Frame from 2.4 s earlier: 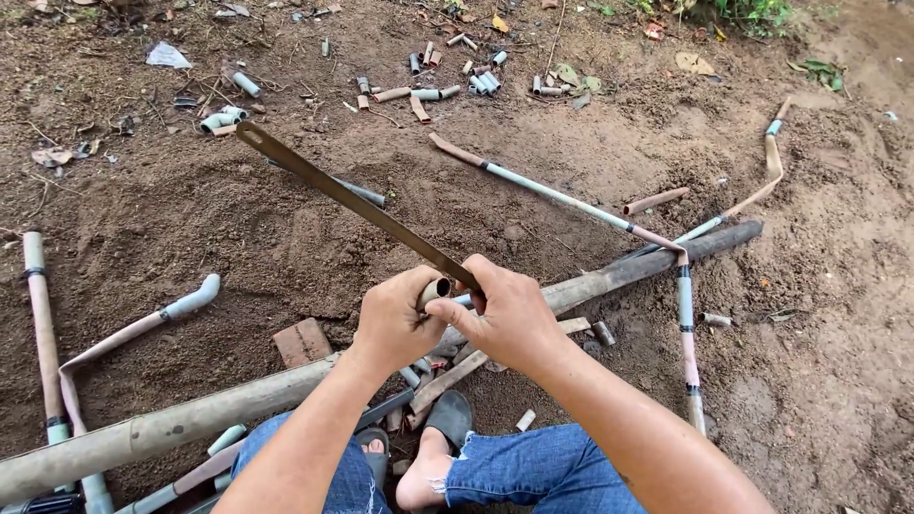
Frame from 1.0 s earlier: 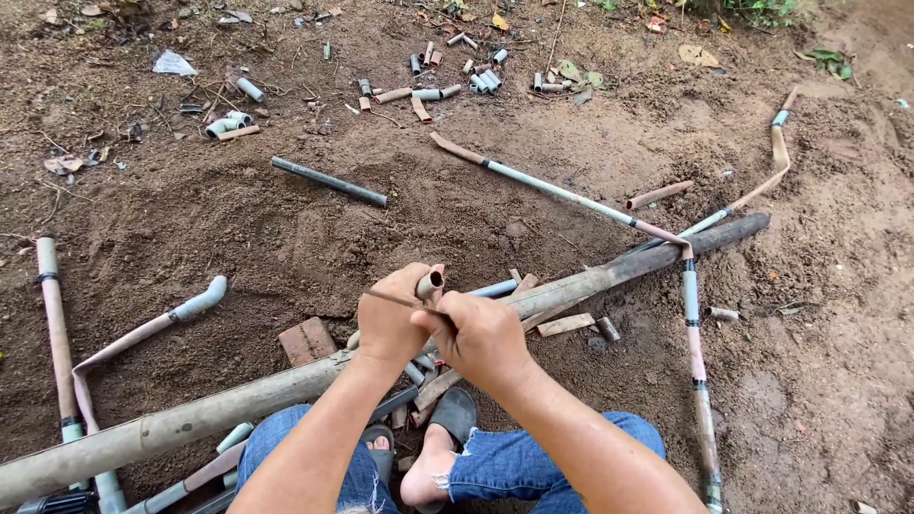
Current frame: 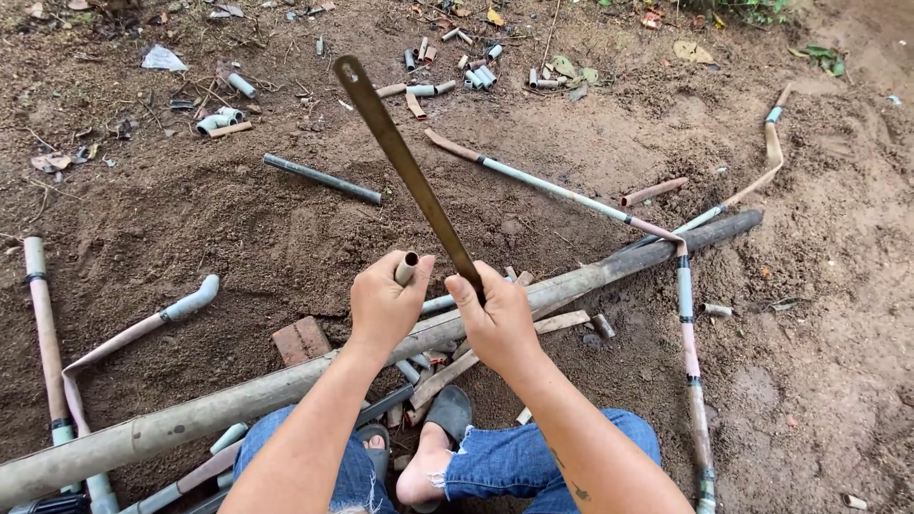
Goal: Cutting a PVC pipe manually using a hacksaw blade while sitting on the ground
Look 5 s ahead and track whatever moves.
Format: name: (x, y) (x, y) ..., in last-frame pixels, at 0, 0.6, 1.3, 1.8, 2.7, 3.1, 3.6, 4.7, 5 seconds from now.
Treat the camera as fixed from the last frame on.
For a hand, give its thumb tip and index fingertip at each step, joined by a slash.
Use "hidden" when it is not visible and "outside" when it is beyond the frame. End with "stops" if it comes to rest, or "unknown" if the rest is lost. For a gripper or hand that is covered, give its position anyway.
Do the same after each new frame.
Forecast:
hacksaw blade with black taped handle: (417, 186) (477, 283) (433, 350) (485, 231) (501, 225) (483, 257) (502, 263) (443, 241) (425, 257)
short beige-grey PVC pipe: (398, 283) (381, 311) (378, 320) (414, 334) (408, 348) (393, 348) (398, 335) (418, 351) (422, 364)
left hand: (430, 261)/(412, 289) (378, 244)/(398, 273) (383, 262)/(397, 292) (491, 404)/(463, 279) (476, 376)/(501, 300) (455, 346)/(473, 296) (460, 345)/(479, 290) (451, 368)/(443, 361) (472, 384)/(462, 385)
right hand: (450, 276)/(456, 306) (464, 321)/(455, 309) (443, 420)/(433, 409) (450, 355)/(445, 330) (465, 345)/(467, 328) (471, 350)/(463, 339) (473, 339)/(472, 341) (486, 356)/(487, 367) (495, 357)/(494, 367)

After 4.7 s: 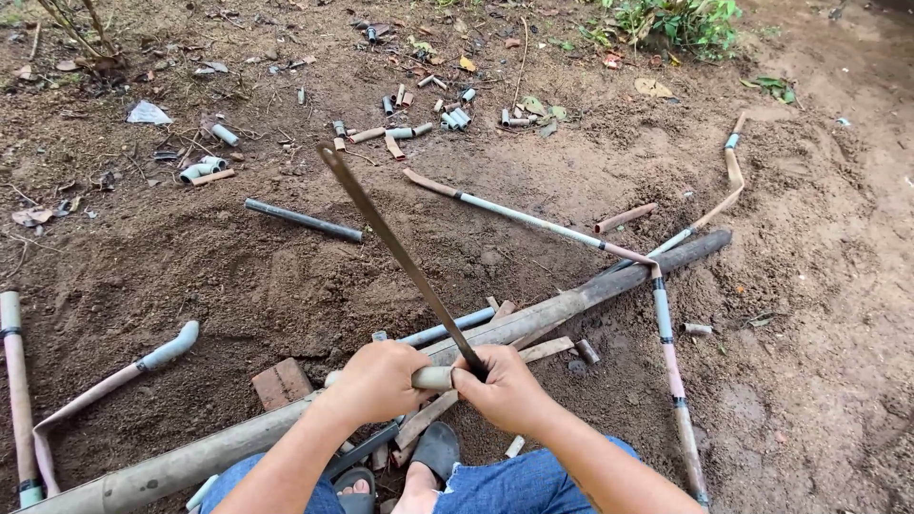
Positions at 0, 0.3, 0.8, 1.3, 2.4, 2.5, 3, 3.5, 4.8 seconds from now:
hacksaw blade with black taped handle: (410, 268) (393, 285) (435, 262) (384, 309) (366, 342) (363, 342) (363, 337) (365, 336) (279, 278)
short beige-grey PVC pipe: (391, 378) (395, 390) (349, 321) (324, 324) (299, 323) (302, 328) (301, 331) (292, 332) (339, 341)
left hand: (424, 393)/(417, 387) (445, 407)/(436, 409) (379, 305)/(383, 288) (364, 298)/(364, 289) (312, 285)/(332, 319) (316, 284)/(341, 309) (310, 288)/(324, 319) (312, 282)/(324, 318) (373, 315)/(367, 340)
right hand: (457, 378)/(458, 388) (465, 378)/(465, 388) (479, 367)/(454, 345) (462, 404)/(450, 367) (452, 424)/(437, 388) (450, 423)/(436, 389) (442, 429)/(432, 391) (437, 432)/(428, 393) (374, 353)/(409, 343)

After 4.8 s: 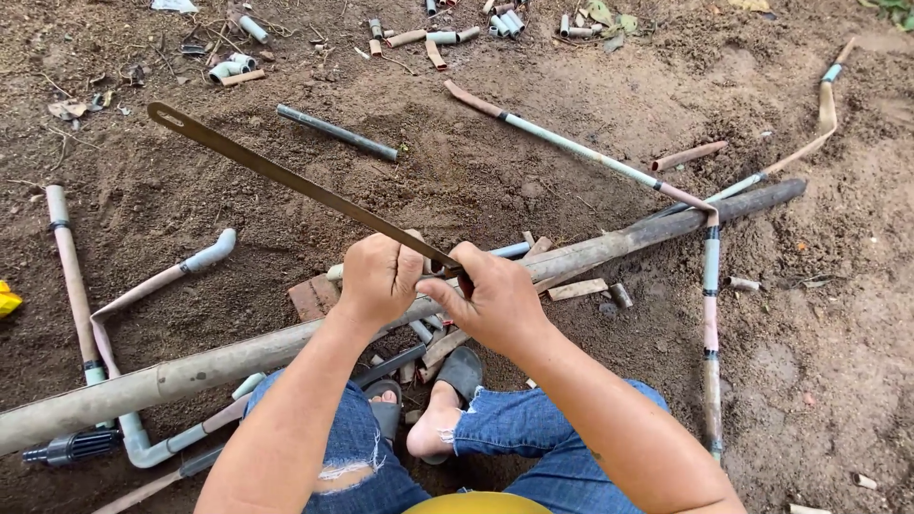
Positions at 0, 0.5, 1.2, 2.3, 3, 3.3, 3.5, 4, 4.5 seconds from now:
hacksaw blade with black taped handle: (321, 196) (314, 202) (365, 163) (325, 209) (387, 147) (350, 190) (339, 209) (406, 148) (345, 179)
short beige-grey PVC pipe: (383, 268) (380, 263) (393, 262) (401, 278) (389, 266) (401, 276) (401, 279) (391, 269) (402, 271)
left hand: (420, 244)/(411, 270) (414, 234)/(409, 265) (439, 238)/(424, 263) (426, 230)/(429, 274) (424, 227)/(420, 261) (431, 236)/(425, 278) (438, 238)/(434, 283) (434, 234)/(426, 270) (419, 235)/(431, 272)
right hand: (419, 285)/(455, 278) (406, 282)/(434, 308) (426, 272)/(461, 283) (430, 277)/(469, 275) (439, 260)/(457, 290) (436, 273)/(471, 278) (441, 276)/(473, 281) (446, 266)/(462, 300) (433, 274)/(469, 280)

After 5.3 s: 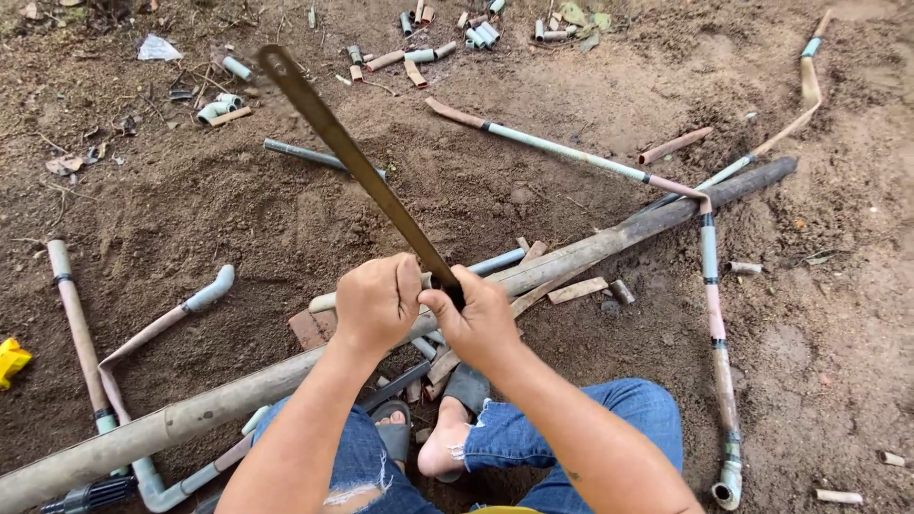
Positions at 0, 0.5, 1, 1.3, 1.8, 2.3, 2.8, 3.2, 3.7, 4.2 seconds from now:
hacksaw blade with black taped handle: (367, 176) (362, 207) (411, 198) (401, 207) (451, 184) (422, 177) (403, 192) (346, 272) (419, 239) (320, 204)
short beige-grey PVC pipe: (371, 293) (391, 298) (382, 298) (392, 297) (388, 289) (387, 287) (401, 303) (394, 285) (353, 277) (379, 279)
left hand: (413, 260)/(407, 294) (425, 261)/(415, 294) (436, 263)/(420, 291) (443, 268)/(426, 297) (446, 262)/(433, 278) (435, 259)/(431, 270) (439, 259)/(435, 284) (418, 252)/(412, 267) (329, 213)/(353, 235) (391, 228)/(405, 270)
right hand: (413, 294)/(438, 310) (420, 294)/(453, 299) (434, 292)/(450, 315) (436, 296)/(464, 315) (456, 282)/(461, 317) (444, 274)/(449, 306) (436, 283)/(458, 301) (431, 304)/(456, 322) (460, 311)/(468, 322) (407, 290)/(428, 272)

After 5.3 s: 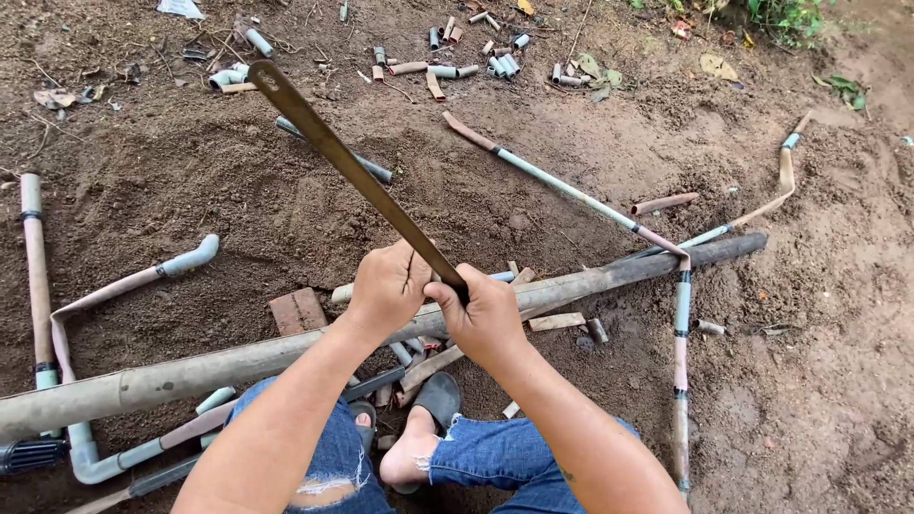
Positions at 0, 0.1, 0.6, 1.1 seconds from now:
hacksaw blade with black taped handle: (367, 186) (365, 194) (367, 201) (342, 268)
short beige-grey PVC pipe: (386, 287) (386, 289) (388, 289) (400, 309)
left hand: (432, 249)/(422, 274) (430, 251)/(426, 274) (441, 260)/(421, 285) (443, 260)/(435, 297)
right hand: (419, 286)/(451, 306) (421, 287)/(452, 308) (423, 295)/(457, 306) (423, 313)/(466, 305)

